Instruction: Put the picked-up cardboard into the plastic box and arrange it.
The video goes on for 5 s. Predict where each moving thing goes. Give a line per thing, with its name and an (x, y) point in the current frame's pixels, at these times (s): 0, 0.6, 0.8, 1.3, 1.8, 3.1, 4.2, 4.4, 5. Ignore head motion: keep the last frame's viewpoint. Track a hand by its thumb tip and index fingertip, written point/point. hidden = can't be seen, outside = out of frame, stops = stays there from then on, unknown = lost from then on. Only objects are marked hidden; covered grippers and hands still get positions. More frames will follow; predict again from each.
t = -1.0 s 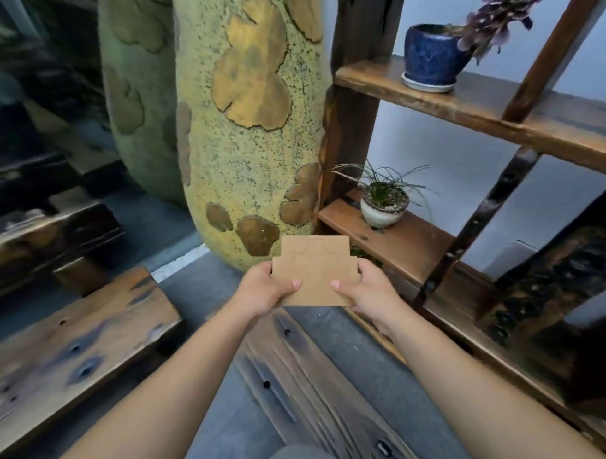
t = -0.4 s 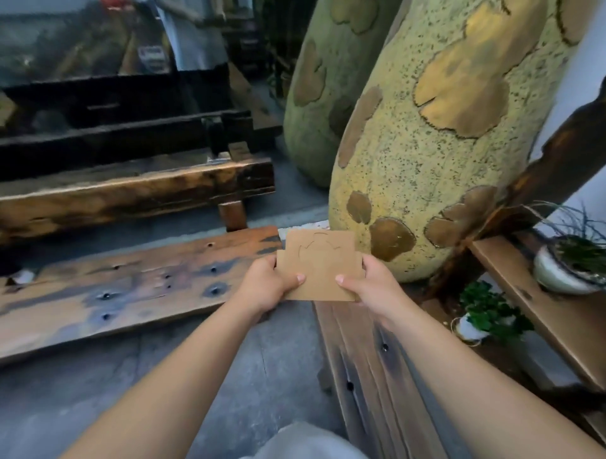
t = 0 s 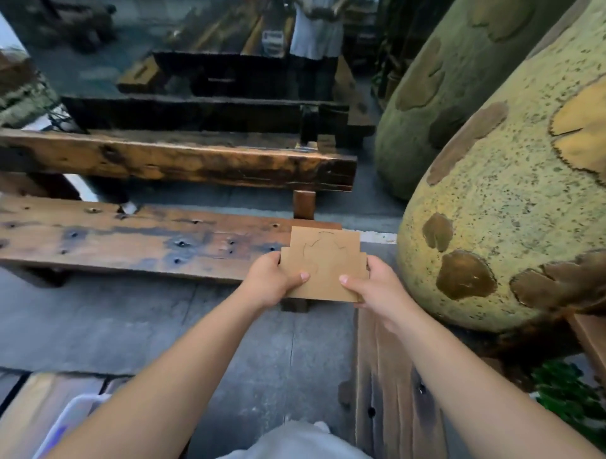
brown die-cut cardboard: (324, 264) (170, 333) (100, 393) outside outside outside outside stops
left hand: (308, 274)/(296, 262) (161, 357)/(147, 352) (90, 428)/(74, 425) outside outside outside outside outside outside
right hand: (341, 274)/(347, 258) (195, 331)/(192, 310) (130, 382)/(126, 360) outside outside/(85, 447) outside/(82, 448) outside/(52, 455) outside (8, 456)/(63, 432)

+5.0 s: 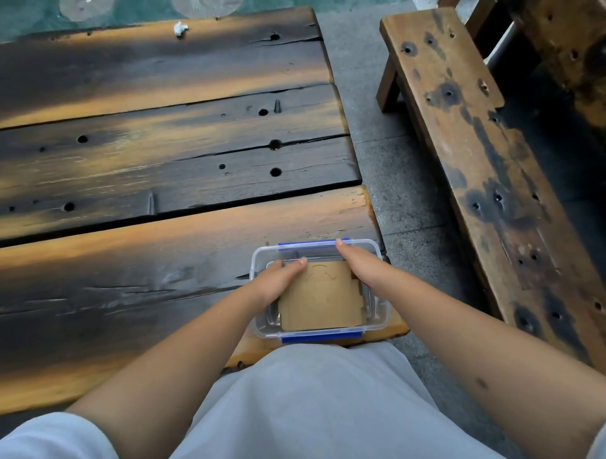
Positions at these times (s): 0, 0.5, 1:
left hand: (308, 258)/(294, 265) (307, 253)/(305, 272) (291, 257)/(300, 282)
right hand: (334, 238)/(345, 249) (330, 247)/(338, 260) (344, 251)/(345, 270)

